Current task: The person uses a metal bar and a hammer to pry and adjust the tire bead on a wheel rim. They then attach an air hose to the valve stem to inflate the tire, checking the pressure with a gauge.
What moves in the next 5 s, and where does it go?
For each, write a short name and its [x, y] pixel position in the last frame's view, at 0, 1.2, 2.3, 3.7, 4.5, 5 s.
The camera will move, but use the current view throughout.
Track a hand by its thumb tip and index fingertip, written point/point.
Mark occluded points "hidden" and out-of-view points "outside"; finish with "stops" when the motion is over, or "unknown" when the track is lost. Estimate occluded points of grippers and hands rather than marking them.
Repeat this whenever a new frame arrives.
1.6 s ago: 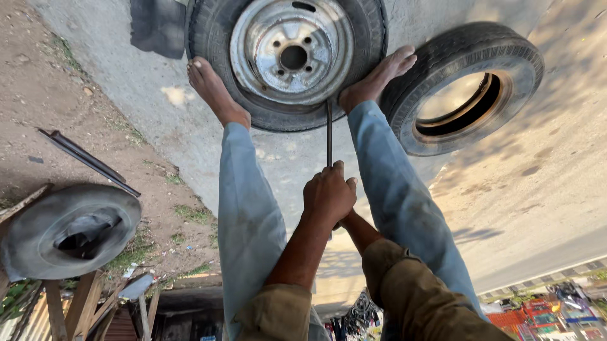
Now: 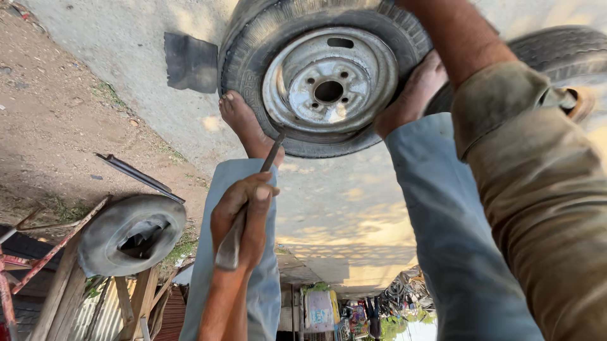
metal tire lever bar: [252, 197] [337, 112] [351, 116] [366, 56] [372, 55] [382, 55]
long metal-handled hammer: [487, 26] [384, 185] [403, 202] [478, 107] [562, 102] [541, 95]
left hand: [263, 190]/[270, 192] [357, 89]/[351, 108] [375, 55]/[355, 57] [373, 65]/[357, 69] [377, 62]/[365, 64] [385, 64]/[369, 64]
right hand: [426, 25]/[443, 19] [368, 208]/[375, 219] [385, 214]/[387, 219] [430, 111]/[451, 89] [432, 105]/[432, 111] [483, 68]/[475, 100]

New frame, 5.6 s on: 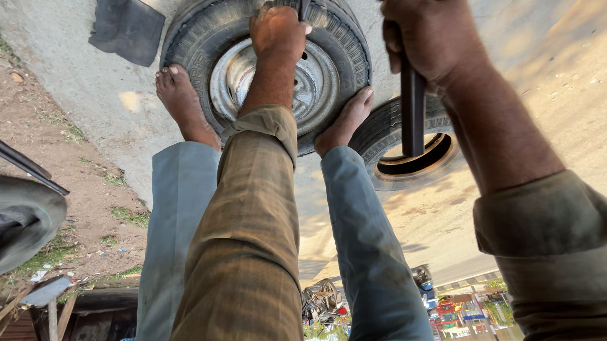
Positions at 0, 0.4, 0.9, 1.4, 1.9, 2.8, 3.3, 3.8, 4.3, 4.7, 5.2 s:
metal tire lever bar: [303, 11] [302, 18] [311, 53] [307, 140] [305, 191] [295, 162] [299, 163] [290, 163] [260, 147] [278, 93] [209, 63]
long metal-handled hammer: [413, 71] [389, 47] [388, 20] outside outside outside outside outside outside outside outside
left hand: [308, 26]/[291, 32] [303, 33]/[293, 24] [319, 63]/[315, 63] [341, 142]/[337, 132] [320, 216]/[323, 203] [317, 195]/[315, 170] [324, 192]/[317, 162] [295, 189]/[306, 174] [300, 137]/[273, 159] [334, 112]/[298, 130] [196, 89]/[227, 139]
right hand: [386, 6]/[385, 21] [382, 62]/[388, 54] [350, 1]/[362, 9] [332, 136]/[342, 139] [317, 212]/[322, 217] [302, 214]/[312, 210] [278, 213]/[285, 209] [309, 206]/[305, 208] [321, 73]/[320, 77] [301, 79]/[303, 79] outside

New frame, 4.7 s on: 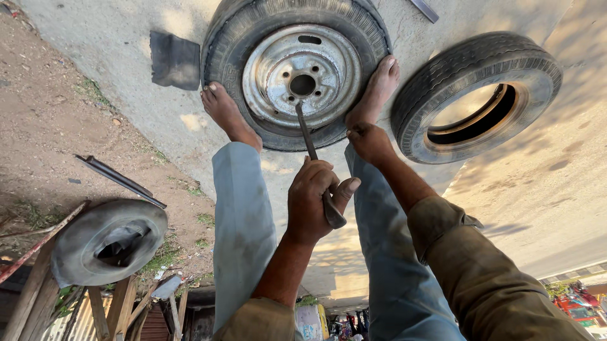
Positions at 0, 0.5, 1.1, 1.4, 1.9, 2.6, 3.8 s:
metal tire lever bar: [315, 161] [260, 156] [270, 149] [277, 161] [301, 126] [357, 48] hidden
long metal-handled hammer: [424, 9] outside outside [413, 174] [405, 205] [488, 157] [558, 107]
left hand: [359, 180]/[329, 190] [247, 183]/[266, 206] [279, 123]/[286, 151] [300, 132]/[284, 156] [333, 105]/[317, 128] [383, 52]/[353, 65] [353, 17]/[339, 21]
right hand: [351, 128]/[353, 126] outside [379, 27]/[383, 29] [354, 150]/[360, 160] [334, 189]/[338, 201] [356, 172]/[361, 184] [388, 162]/[389, 169]

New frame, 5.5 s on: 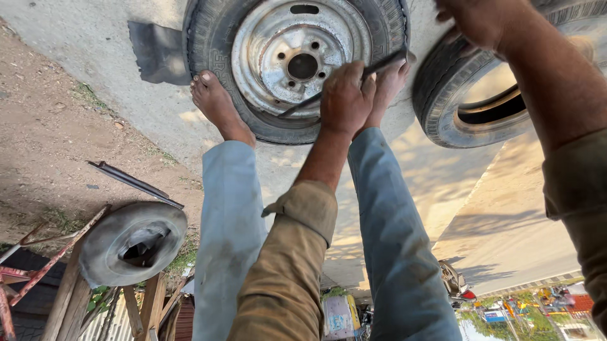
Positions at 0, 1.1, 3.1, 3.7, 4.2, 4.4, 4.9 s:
metal tire lever bar: [341, 87] [280, 224] hidden hidden hidden [307, 187] [319, 190]
tire on silver steel rim: [302, 62] [302, 62] [369, 111] [331, 125] [314, 75] [309, 81] [307, 62]
thin L-shaped metal tool: hidden hidden hidden hidden [181, 39] [191, 39] [216, 37]
left hand: [371, 75]/[362, 63] [276, 271]/[278, 254] [67, 62]/[60, 56] outside [186, 57]/[180, 49] [214, 57]/[194, 38] [220, 51]/[212, 44]
right hand: [441, 7]/[445, 18] [288, 258]/[296, 254] [263, 88]/[298, 62] [214, 47]/[237, 22] [221, 79]/[251, 52] [290, 189]/[318, 172] [314, 193]/[322, 197]

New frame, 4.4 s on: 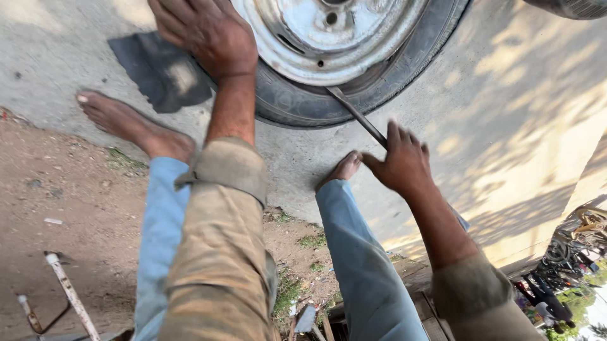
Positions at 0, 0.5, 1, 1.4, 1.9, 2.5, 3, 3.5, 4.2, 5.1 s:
metal tire lever bar: [379, 137] [386, 143] [445, 91] outside hidden hidden hidden hidden hidden hidden
tire on silver steel rim: [332, 11] outside outside outside outside stops
thin L-shaped metal tool: outside outside outside outside outside [360, 29] [338, 44] [339, 38] [343, 40] [342, 29]
left hand: outside outside [222, 9]/[213, 2] [192, 25]/[190, 28] [350, 82]/[349, 64] [361, 86]/[361, 72] [352, 74]/[345, 67] [336, 66]/[329, 62] [338, 67]/[332, 64] [357, 80]/[333, 78]
right hand: [358, 148]/[385, 113] [389, 146]/[401, 149] [438, 108]/[457, 96] [535, 44]/[539, 44] [513, 44]/[519, 40] [431, 65]/[407, 46] [370, 66]/[370, 54] [367, 72]/[367, 65] [364, 75]/[369, 70] [365, 71]/[380, 67]

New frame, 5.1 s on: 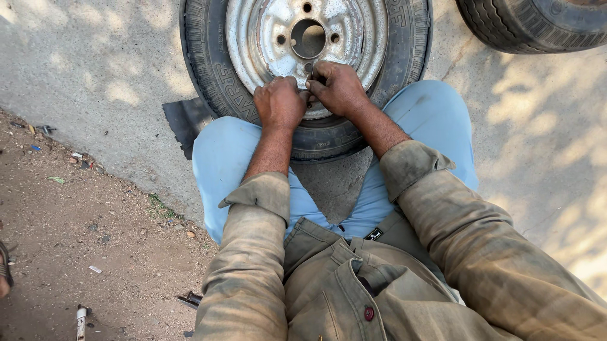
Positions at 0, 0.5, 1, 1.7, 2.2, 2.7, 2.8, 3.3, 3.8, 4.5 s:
thin L-shaped metal tool: [310, 81] [309, 84] [308, 86] [303, 89] [315, 61] [304, 55] [302, 55] [285, 48] [269, 41] [269, 41]
left hand: [308, 95]/[293, 94] [306, 93]/[294, 89] [305, 100]/[297, 98] [295, 103]/[294, 103] [295, 109]/[294, 109] [296, 106]/[296, 105] [296, 106]/[297, 105] [289, 98]/[292, 100] [298, 102]/[291, 102] [285, 84]/[280, 83]
right hand: [308, 84]/[318, 83] [309, 83]/[323, 83] [307, 89]/[319, 89] [305, 80]/[311, 82] [334, 43]/[333, 45] [304, 27]/[304, 21] [298, 24]/[299, 17] outside outside outside/[555, 34]

